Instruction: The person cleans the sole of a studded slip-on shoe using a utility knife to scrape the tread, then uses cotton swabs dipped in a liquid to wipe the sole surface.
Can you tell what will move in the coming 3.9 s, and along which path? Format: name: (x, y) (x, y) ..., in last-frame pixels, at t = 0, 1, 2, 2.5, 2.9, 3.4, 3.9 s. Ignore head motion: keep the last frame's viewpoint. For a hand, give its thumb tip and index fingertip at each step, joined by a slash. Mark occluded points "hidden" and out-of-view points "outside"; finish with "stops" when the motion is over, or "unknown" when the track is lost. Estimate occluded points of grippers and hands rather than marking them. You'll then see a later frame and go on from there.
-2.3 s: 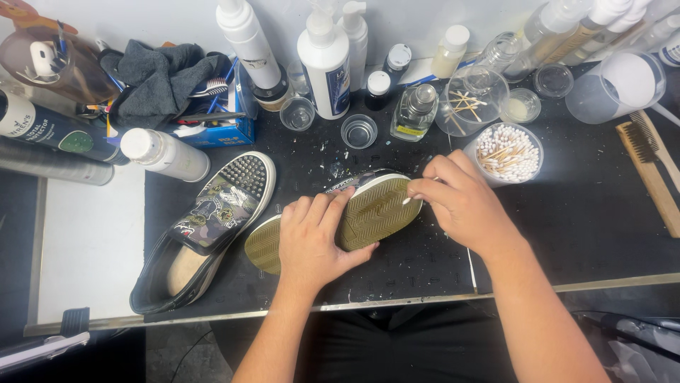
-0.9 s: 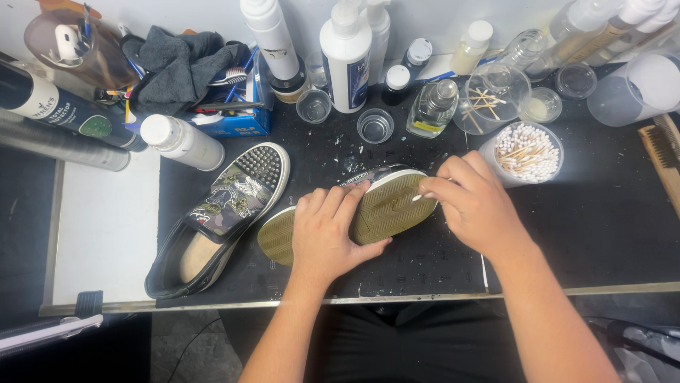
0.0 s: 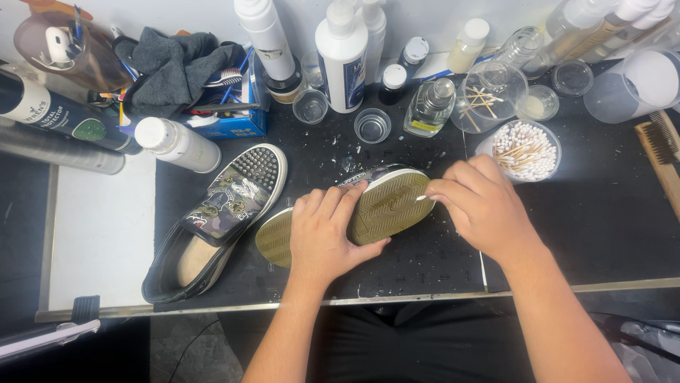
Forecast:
wooden cotton swab: (428, 196) (432, 206) (422, 197) (413, 197) (414, 195) (417, 194) (426, 202)
right hand: (436, 199)/(430, 191) (423, 208)/(426, 200) (427, 196)/(420, 190) (420, 195)/(413, 189) (420, 196)/(413, 190) (422, 193)/(415, 188) (418, 205)/(425, 199)

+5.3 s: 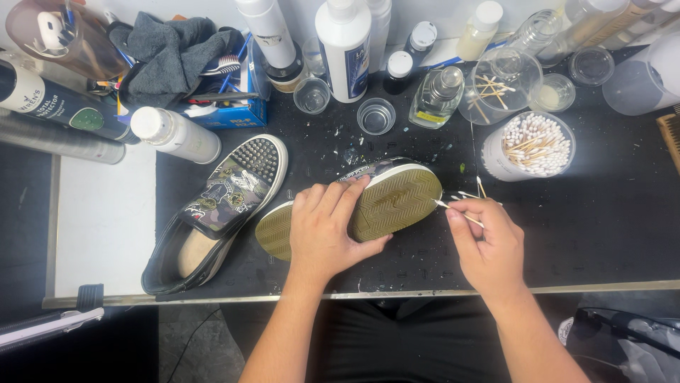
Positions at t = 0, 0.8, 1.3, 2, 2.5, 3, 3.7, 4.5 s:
wooden cotton swab: (459, 214) (455, 208) (451, 203) (451, 201) (446, 204) (430, 215) (432, 210) (410, 227)
right hand: (451, 213)/(455, 206) (447, 205)/(450, 201) (440, 202)/(444, 196) (443, 200)/(447, 194) (436, 200)/(442, 196) (426, 208)/(430, 204) (421, 210)/(426, 210) (406, 223)/(411, 218)

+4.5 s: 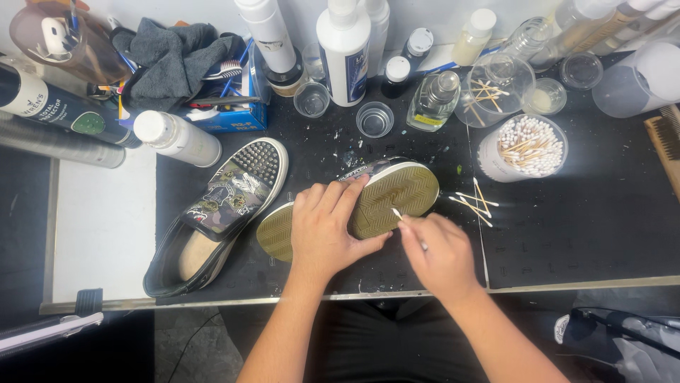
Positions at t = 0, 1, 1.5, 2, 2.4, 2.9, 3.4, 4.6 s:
wooden cotton swab: (409, 228) (477, 84) (462, 131) (427, 210) (428, 209) (390, 222) (429, 213) (413, 215)
right hand: (405, 225)/(410, 219) (465, 82)/(477, 84) (466, 142)/(471, 135) (426, 215)/(430, 204) (421, 216)/(422, 208) (399, 224)/(406, 231) (418, 215)/(423, 219) (413, 218)/(415, 212)

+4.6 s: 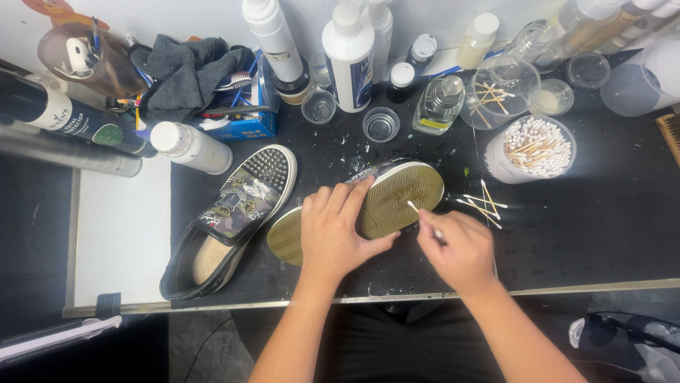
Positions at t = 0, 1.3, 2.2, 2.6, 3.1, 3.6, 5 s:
camouflage slip-on shoe with olive tread sole: (356, 212) (364, 217) stops
wooden cotton swab: (423, 217) (437, 199) (432, 205) (404, 223) (430, 203) (413, 215) (419, 217)
left hand: (393, 236)/(370, 177) (407, 236)/(372, 181) (408, 237)/(373, 181) (410, 236)/(374, 180) (409, 236)/(372, 179) (405, 240)/(374, 177) (404, 240)/(378, 178)

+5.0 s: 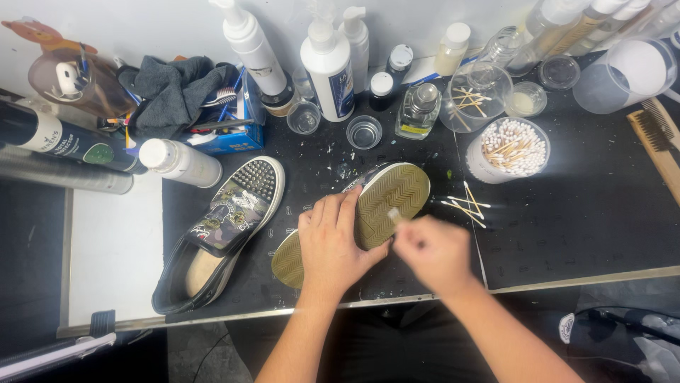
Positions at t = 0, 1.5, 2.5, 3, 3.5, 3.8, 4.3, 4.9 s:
camouflage slip-on shoe with olive tread sole: (352, 223) (348, 224) (340, 216) stops
wooden cotton swab: (402, 222) (430, 218) (450, 218) (478, 152) (509, 69) hidden hidden hidden
left hand: (387, 245)/(358, 187) (382, 244)/(354, 188) (372, 235)/(347, 180) stops
right hand: (404, 226)/(408, 223) (435, 216)/(435, 215) (455, 222)/(454, 221) (480, 154)/(485, 159) (498, 83)/(517, 63) (519, 133)/(525, 126) (499, 168)/(508, 165) (471, 223)/(477, 221)

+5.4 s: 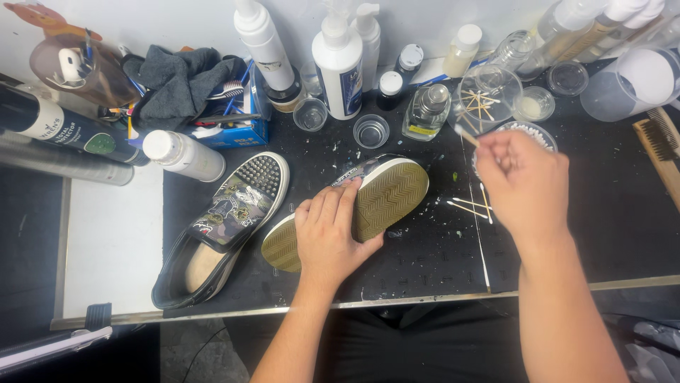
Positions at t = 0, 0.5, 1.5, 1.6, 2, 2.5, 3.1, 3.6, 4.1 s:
wooden cotton swab: (471, 138) (463, 101) (451, 181) (438, 205) (423, 206) (392, 219) (405, 215) (396, 225) (398, 213)
right hand: (480, 152)/(483, 144) (460, 106)/(468, 101) (457, 192)/(455, 187) (440, 211)/(436, 208) (424, 216)/(429, 202) (396, 228)/(397, 219) (403, 221)/(406, 218) (392, 228)/(393, 220) (395, 217)/(397, 209)

